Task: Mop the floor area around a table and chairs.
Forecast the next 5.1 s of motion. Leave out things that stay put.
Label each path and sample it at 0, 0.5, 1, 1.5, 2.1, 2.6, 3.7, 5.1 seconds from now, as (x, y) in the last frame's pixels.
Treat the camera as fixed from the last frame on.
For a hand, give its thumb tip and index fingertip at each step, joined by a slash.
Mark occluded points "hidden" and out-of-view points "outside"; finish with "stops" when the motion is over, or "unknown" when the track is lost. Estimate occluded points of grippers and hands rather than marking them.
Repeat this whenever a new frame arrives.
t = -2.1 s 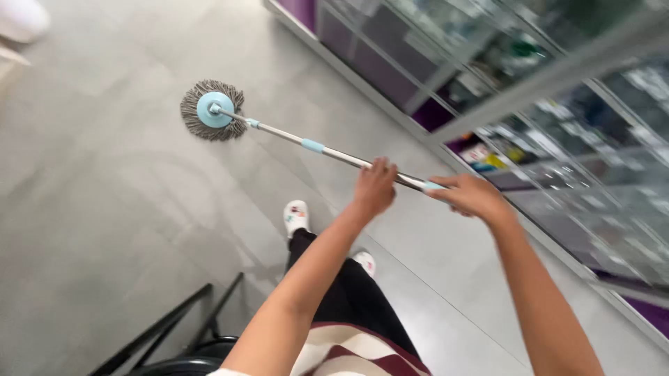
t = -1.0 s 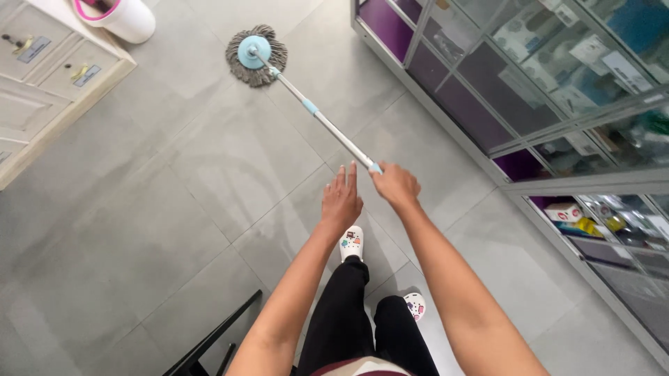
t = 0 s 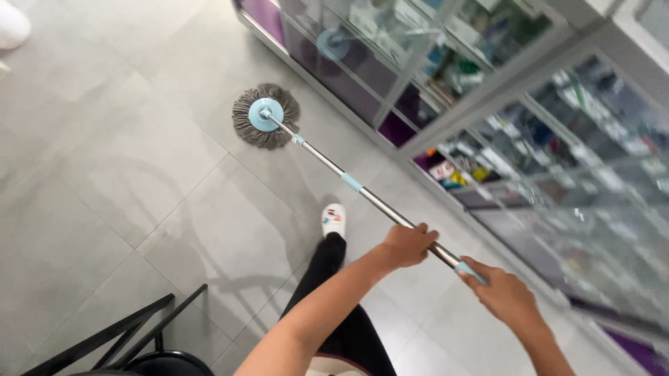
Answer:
spin mop with light blue head and steel handle: (351, 182) (232, 117) (316, 131) (417, 157) (421, 195) (453, 230) (360, 148) (394, 245)
left hand: (424, 253)/(434, 234) (304, 201)/(293, 169) (377, 233)/(359, 203) (497, 241)/(489, 207) (459, 272)/(451, 243) (543, 280)/(541, 256) (424, 258)/(407, 235) (467, 304)/(462, 275)
right hand: (458, 274)/(462, 261) (300, 176)/(308, 171) (384, 172)/(392, 168) (499, 215)/(498, 205) (507, 248)/(509, 244) (599, 308)/(590, 283) (421, 190)/(423, 181) (513, 303)/(501, 269)

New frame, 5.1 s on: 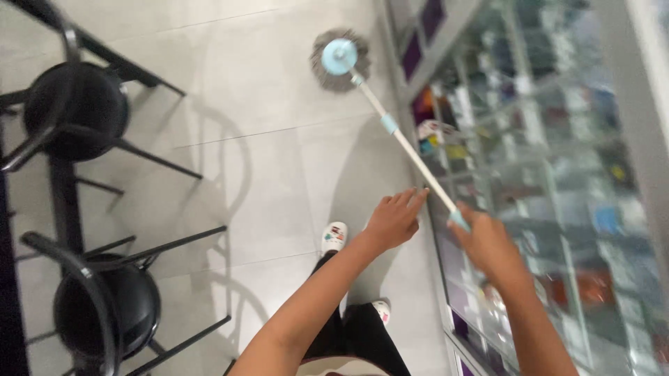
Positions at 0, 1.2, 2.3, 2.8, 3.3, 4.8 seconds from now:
spin mop with light blue head and steel handle: (389, 123) (428, 140) (282, 135) (281, 120) (359, 200) (146, 162)
left hand: (412, 220)/(425, 189) (496, 228)/(498, 209) (318, 257)/(311, 228) (325, 254)/(317, 226) (448, 262)/(448, 251) (234, 238)/(209, 219)
right hand: (451, 227)/(461, 205) (511, 250)/(517, 220) (347, 210)/(361, 203) (335, 191)/(350, 189) (480, 310)/(481, 285) (225, 181)/(241, 174)

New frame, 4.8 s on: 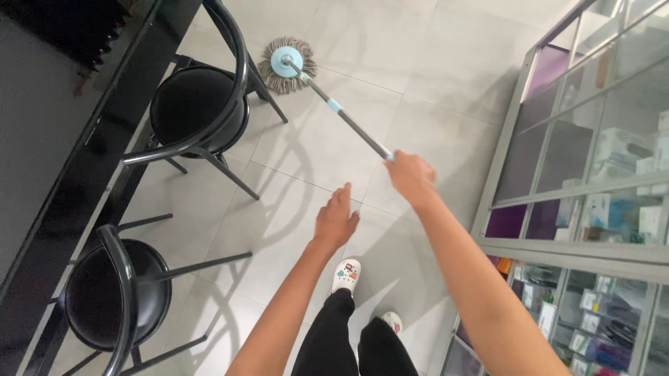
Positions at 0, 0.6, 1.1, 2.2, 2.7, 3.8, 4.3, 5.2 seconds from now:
spin mop with light blue head and steel handle: (334, 106) (471, 240) (386, 222) (485, 257) (368, 257) (340, 210) (302, 251) (130, 264)
left hand: (355, 212)/(344, 183) (533, 311)/(544, 286) (388, 283)/(399, 253) (544, 308)/(543, 293) (463, 270)/(448, 265) (401, 204)/(407, 193) (376, 226)/(365, 214) (185, 260)/(180, 266)
right hand: (385, 162)/(398, 164) outside/(614, 371) (426, 340)/(427, 311) outside (545, 371)/(536, 324) (498, 251)/(492, 219) (435, 263)/(438, 242) (161, 287)/(175, 272)

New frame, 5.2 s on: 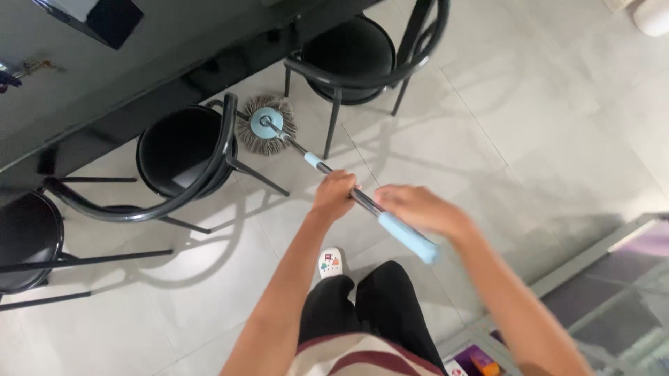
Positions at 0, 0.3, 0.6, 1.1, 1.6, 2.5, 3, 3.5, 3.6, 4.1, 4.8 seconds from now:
spin mop with light blue head and steel handle: (314, 160) (286, 180) (272, 184) (262, 190) (274, 191) (301, 194) (318, 191) (351, 225) (357, 236) (379, 229) (354, 114)
black round-seat chair with curved backrest: (348, 60) (348, 60) (348, 60) (307, 99) (343, 116) (451, 163) (481, 153) stops
left hand: (358, 189)/(349, 190) (316, 204)/(313, 199) (306, 211)/(303, 205) (292, 222)/(289, 213) (297, 226)/(301, 213) (318, 227)/(321, 220) (336, 224)/(338, 221) (369, 255)/(368, 253) (380, 267)/(378, 265) (392, 265)/(396, 260) (316, 209)/(323, 192)
right hand: (380, 199)/(377, 194) (368, 140)/(368, 145) (332, 114)/(338, 123) (341, 127)/(340, 128) (397, 155)/(399, 155) (515, 231)/(512, 232) (558, 201)/(578, 198) (431, 360)/(426, 316) outside/(434, 344) (430, 375)/(432, 338) (374, 197)/(381, 208)

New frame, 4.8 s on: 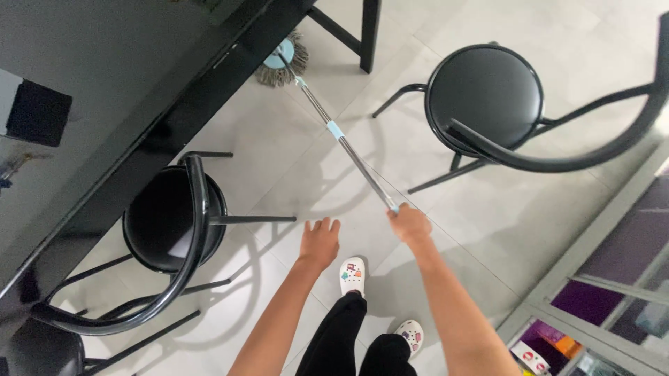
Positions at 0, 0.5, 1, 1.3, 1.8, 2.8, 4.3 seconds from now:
spin mop with light blue head and steel handle: (334, 129) (412, 228) (407, 226) (362, 151) (369, 150) (405, 228) (456, 283)
left hand: (333, 245)/(334, 223) (477, 307)/(493, 292) (450, 310)/(469, 293) (371, 265)/(381, 244) (400, 254)/(413, 230) (472, 302)/(485, 283) (545, 344)/(545, 329)
right hand: (387, 210)/(400, 216) (513, 346)/(524, 343) (476, 355)/(476, 324) (404, 245)/(408, 224) (420, 242)/(427, 228) (523, 330)/(525, 310) outside

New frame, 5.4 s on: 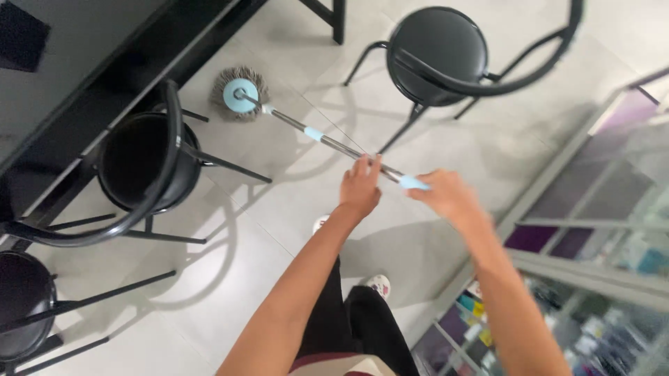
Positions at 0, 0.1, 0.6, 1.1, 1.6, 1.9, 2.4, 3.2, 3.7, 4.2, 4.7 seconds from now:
spin mop with light blue head and steel handle: (314, 134) (340, 151) (412, 221) (336, 90) (331, 107) (393, 186) (378, 250) (406, 90) (430, 238) (452, 274) (501, 156)
left hand: (375, 191)/(377, 157) (408, 199)/(412, 171) (501, 266)/(512, 246) (359, 160)/(363, 130) (348, 176)/(352, 168) (425, 277)/(446, 262) (368, 362)/(372, 354) (337, 182)/(353, 156) (412, 320)/(436, 299) (423, 357)/(459, 343) (438, 227)/(456, 201)
right hand: (408, 196)/(414, 186) (448, 214)/(455, 201) (574, 330)/(586, 304) (380, 163)/(390, 166) (383, 179)/(396, 185) (457, 310)/(472, 310) outside (377, 163)/(381, 161) outside/(441, 362) outside (473, 240)/(475, 235)

